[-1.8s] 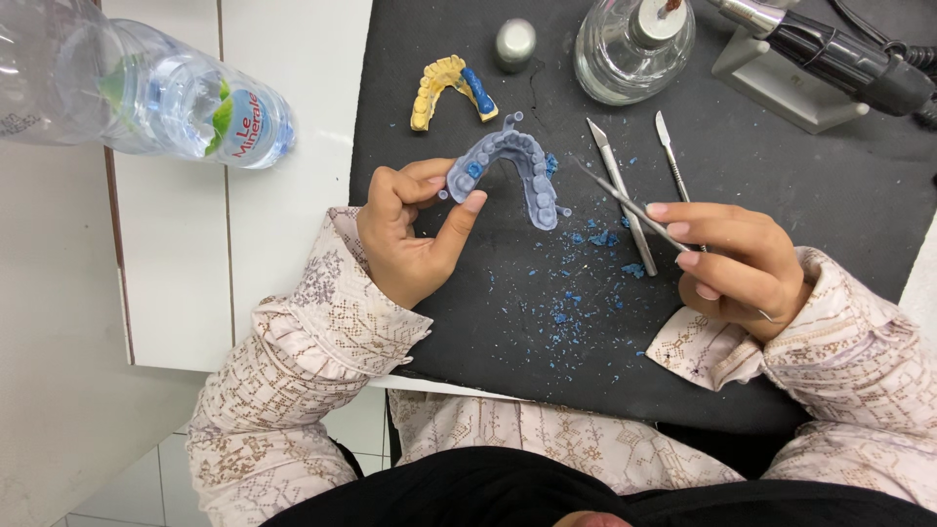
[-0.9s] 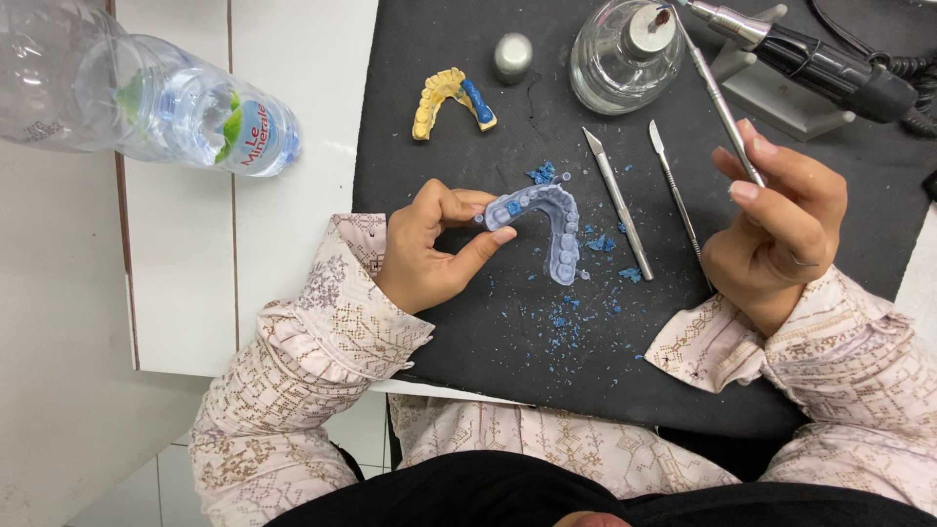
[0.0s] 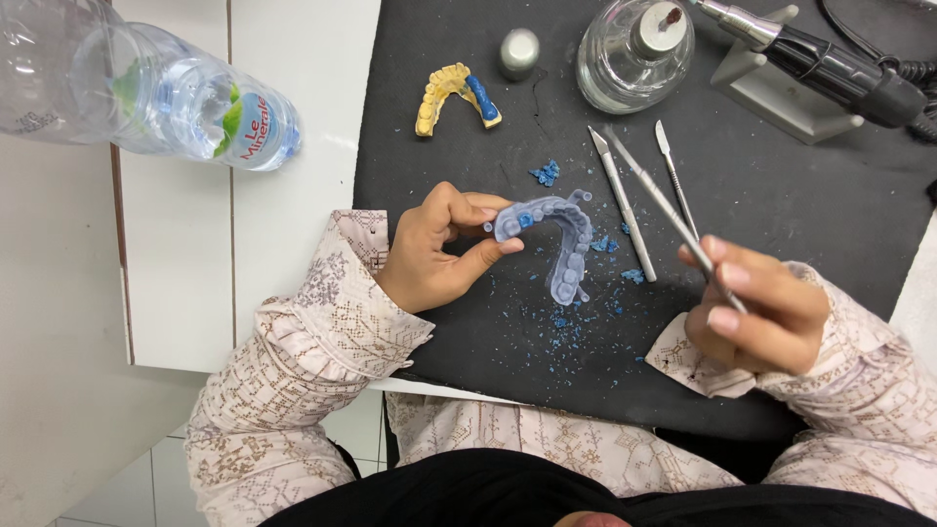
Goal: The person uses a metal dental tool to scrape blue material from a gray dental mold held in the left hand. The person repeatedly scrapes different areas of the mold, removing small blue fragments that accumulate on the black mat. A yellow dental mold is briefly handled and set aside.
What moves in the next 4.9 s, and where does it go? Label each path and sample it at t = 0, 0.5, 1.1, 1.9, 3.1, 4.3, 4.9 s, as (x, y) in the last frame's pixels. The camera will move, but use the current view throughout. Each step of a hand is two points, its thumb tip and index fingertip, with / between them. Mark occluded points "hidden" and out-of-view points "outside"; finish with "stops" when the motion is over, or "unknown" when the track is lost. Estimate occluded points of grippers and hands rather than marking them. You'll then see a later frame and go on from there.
gray-blue dental mold: (561, 212) (562, 220) (562, 219) (562, 219) (529, 223) (587, 262) (578, 271)
metal dental tool with curved tip: (672, 217) (615, 298) (613, 300) (613, 300) (608, 276) (662, 383) (645, 379)
left hand: (512, 243)/(476, 223) (512, 253)/(477, 225) (511, 252)/(477, 227) (512, 253)/(477, 226) (481, 256)/(449, 237) (549, 318)/(516, 282) (557, 320)/(517, 290)
right hand: (702, 302)/(707, 304) (673, 365)/(683, 365) (670, 361)/(675, 366) (672, 362)/(675, 363) (641, 326)/(656, 331) (702, 426)/(719, 440) (711, 441)/(705, 433)

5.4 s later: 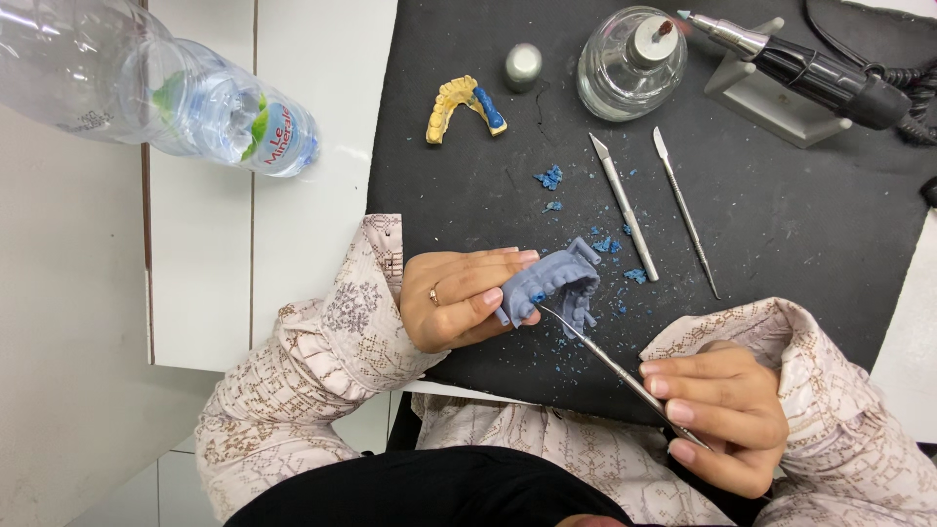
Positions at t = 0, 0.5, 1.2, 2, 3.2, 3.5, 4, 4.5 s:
gray-blue dental mold: (559, 272) (560, 272) (562, 271) (563, 270) (565, 266) (565, 266) (565, 267) (572, 248)
metal dental tool with curved tip: (628, 378) (629, 378) (630, 377) (630, 375) (627, 377) (627, 377) (626, 377) (723, 251)
right hand: (691, 442)/(688, 433) (690, 438)/(690, 433) (696, 440)/(690, 430) (694, 439)/(688, 429) (692, 440)/(689, 431) (701, 443)/(687, 428) (702, 442)/(690, 430) (719, 332)/(738, 320)

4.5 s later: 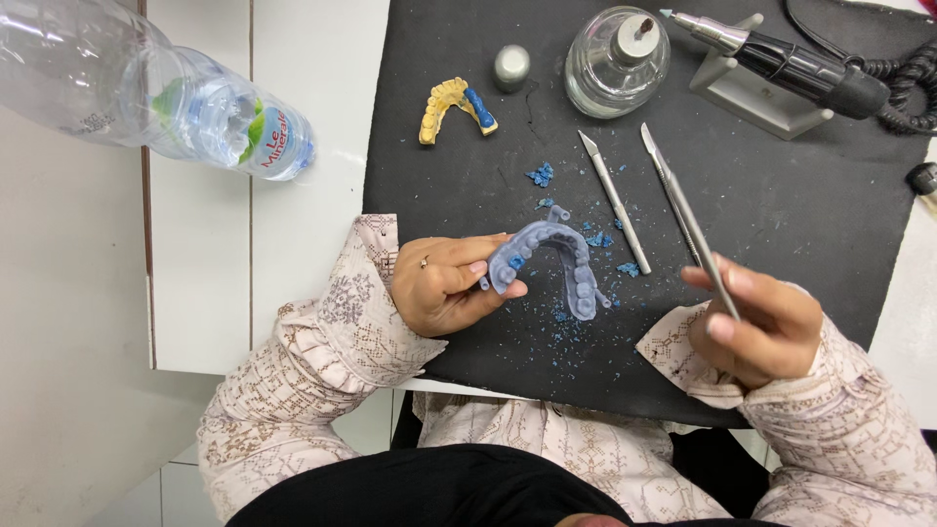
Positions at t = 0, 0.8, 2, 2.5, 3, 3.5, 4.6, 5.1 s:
metal dental tool with curved tip: (697, 237) (702, 132) (691, 125) (693, 120) (696, 122) (698, 121) (615, 339) (608, 345)
left hand: (523, 290)/(475, 266) (524, 275)/(479, 264) (534, 285)/(489, 267) (536, 284)/(490, 267) (534, 280)/(496, 265) (539, 280)/(503, 270) (524, 285)/(479, 269) (527, 291)/(478, 271)
right hand: (700, 316)/(714, 300) (712, 203)/(712, 191) (708, 190)/(706, 179) (711, 189)/(709, 178) (711, 188)/(711, 177) (714, 189)/(713, 177) (667, 404)/(670, 402) (654, 407)/(665, 401)

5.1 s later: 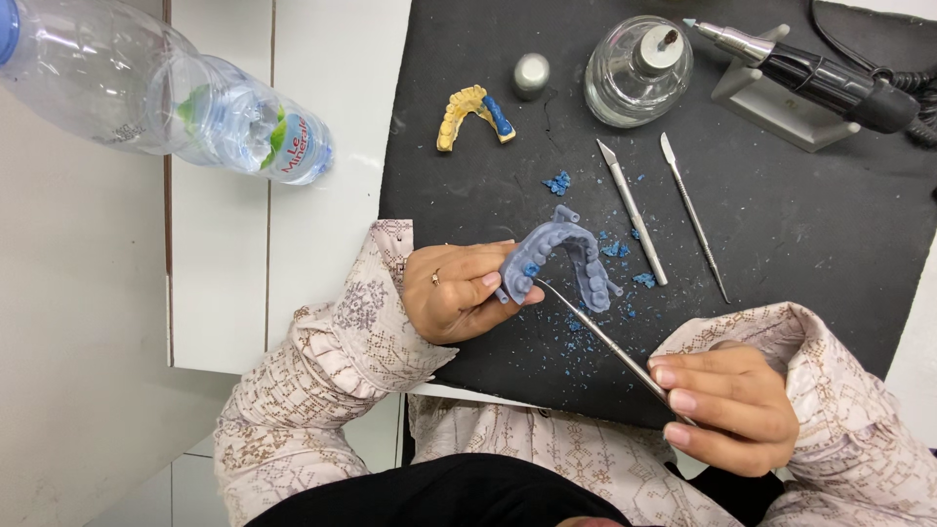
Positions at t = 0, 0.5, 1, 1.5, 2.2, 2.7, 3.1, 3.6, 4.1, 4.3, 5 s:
gray-blue dental mold: (559, 237) (559, 238) (559, 238) (558, 238) (570, 255) (568, 248) (568, 245) (568, 241) (566, 238) (565, 237) (564, 229)
metal dental tool with curved tip: (622, 356) (621, 356) (621, 357) (622, 355) (730, 209) (741, 128) (739, 124) (728, 126) (715, 129) stops
right hand: (669, 422)/(680, 416) (671, 415)/(680, 416) (667, 414)/(680, 416) (673, 419)/(684, 419) (728, 281)/(727, 288) (756, 207)/(738, 213) (756, 199)/(738, 204) (749, 200)/(732, 202) (739, 203)/(724, 206) stops

